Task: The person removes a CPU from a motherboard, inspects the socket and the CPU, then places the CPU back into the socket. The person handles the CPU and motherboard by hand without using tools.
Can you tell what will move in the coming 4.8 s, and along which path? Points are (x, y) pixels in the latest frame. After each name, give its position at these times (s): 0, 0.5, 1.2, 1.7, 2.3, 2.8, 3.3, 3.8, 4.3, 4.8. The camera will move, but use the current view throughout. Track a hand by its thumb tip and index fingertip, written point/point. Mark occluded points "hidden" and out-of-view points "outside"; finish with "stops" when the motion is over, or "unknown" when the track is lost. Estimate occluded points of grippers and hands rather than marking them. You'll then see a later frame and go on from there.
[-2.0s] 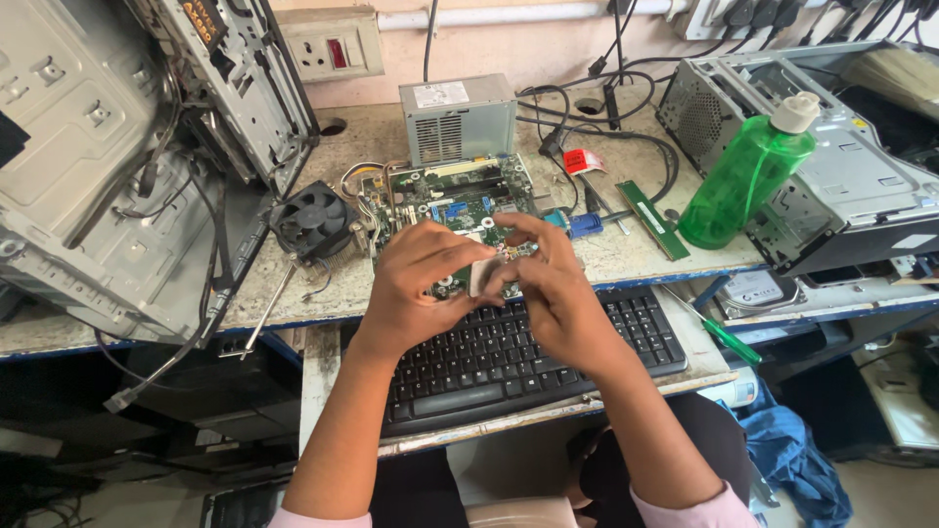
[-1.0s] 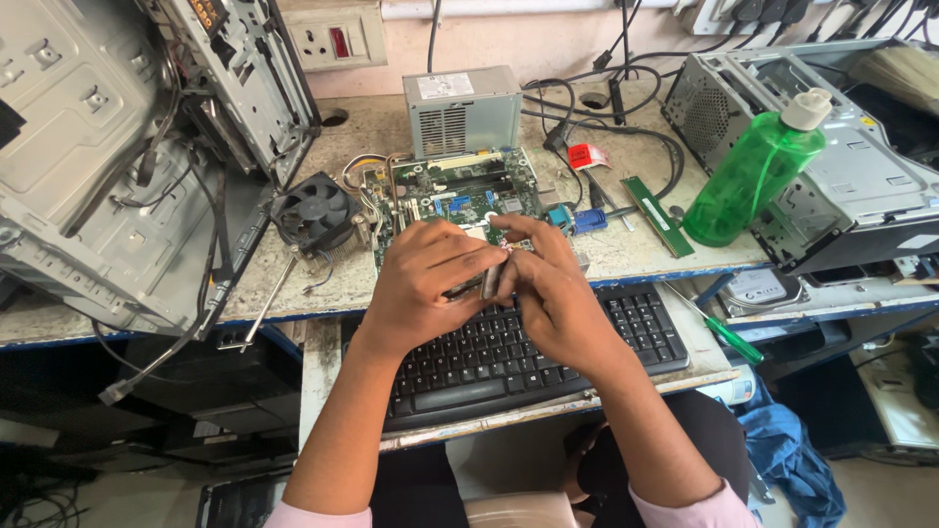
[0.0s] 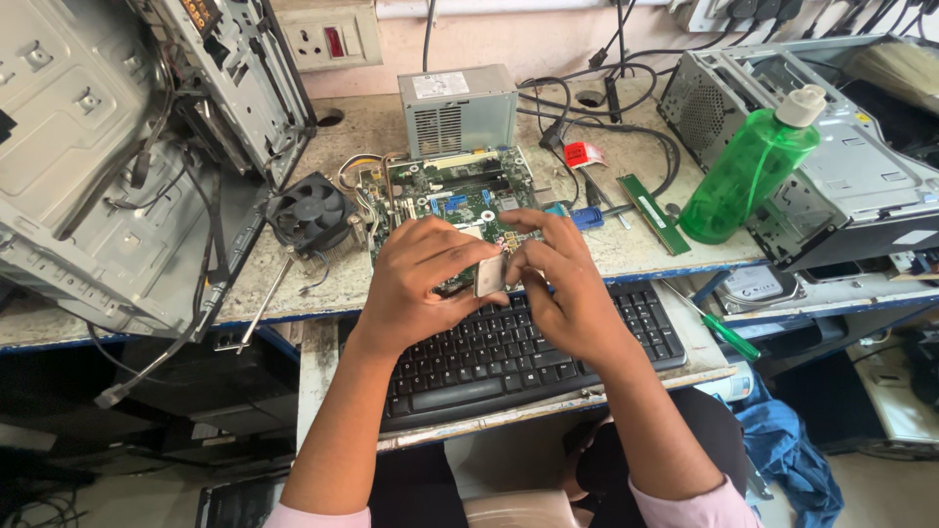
right hand: (529, 278)/(521, 277) (540, 289)/(576, 278) (524, 278)/(518, 268) (529, 293)/(494, 283) (523, 288)/(485, 279) (533, 283)/(488, 273) (533, 295)/(483, 296) (540, 275)/(500, 262) (543, 274)/(512, 260) (537, 279)/(512, 252)

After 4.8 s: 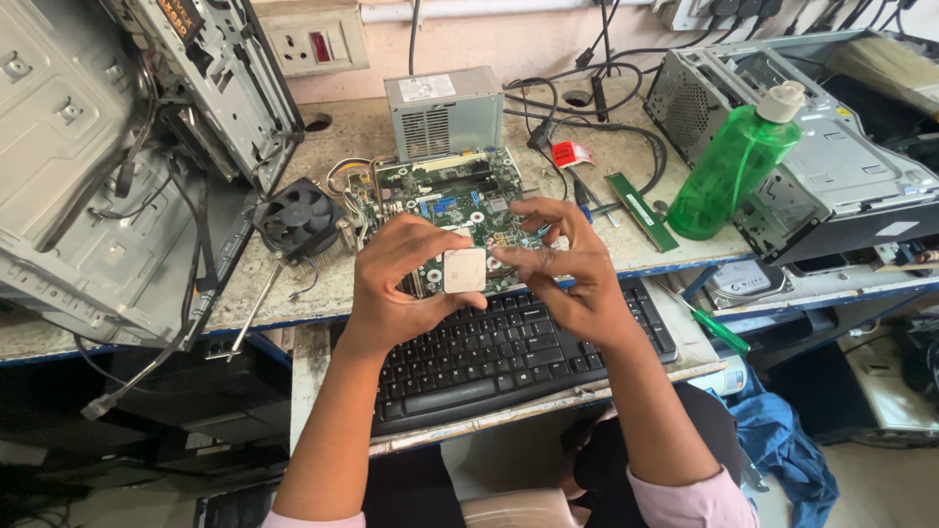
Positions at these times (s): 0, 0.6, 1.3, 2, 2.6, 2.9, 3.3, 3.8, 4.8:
square CPU chip: (465, 270) (478, 272) (492, 262) stops
left hand: (493, 306)/(469, 245) (494, 295)/(477, 252) (494, 300)/(487, 244) (490, 301)/(480, 252) (488, 304)/(486, 253) stops
right hand: (525, 278)/(499, 252) (460, 300)/(495, 227) (502, 282)/(496, 230) (504, 296)/(493, 244) (503, 295)/(495, 244) (503, 293)/(497, 244) (500, 289)/(501, 247) stops

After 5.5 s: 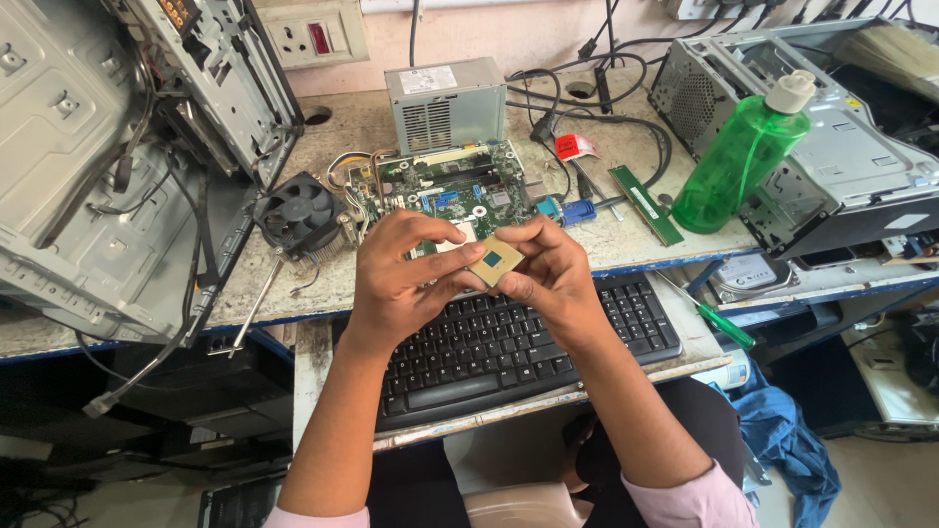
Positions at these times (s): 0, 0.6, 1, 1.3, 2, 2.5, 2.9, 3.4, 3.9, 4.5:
square CPU chip: (493, 260) (497, 256) (492, 255) (490, 251) (501, 155) (473, 207) (469, 211) (465, 215) (457, 221) (454, 224)
left hand: (488, 289)/(487, 252) (488, 285)/(474, 249) (490, 290)/(473, 250) (485, 285)/(469, 246) (405, 208)/(406, 200) (404, 201)/(414, 177) (426, 183)/(434, 168) (431, 197)/(433, 177) stops
right hand: (504, 279)/(503, 239) (505, 276)/(508, 232) (499, 277)/(503, 230) (497, 275)/(502, 223) (508, 180)/(505, 126) (485, 230)/(452, 185) (479, 233)/(458, 195) (477, 237)/(467, 204) (469, 245)/(461, 211) (466, 246)/(456, 210)

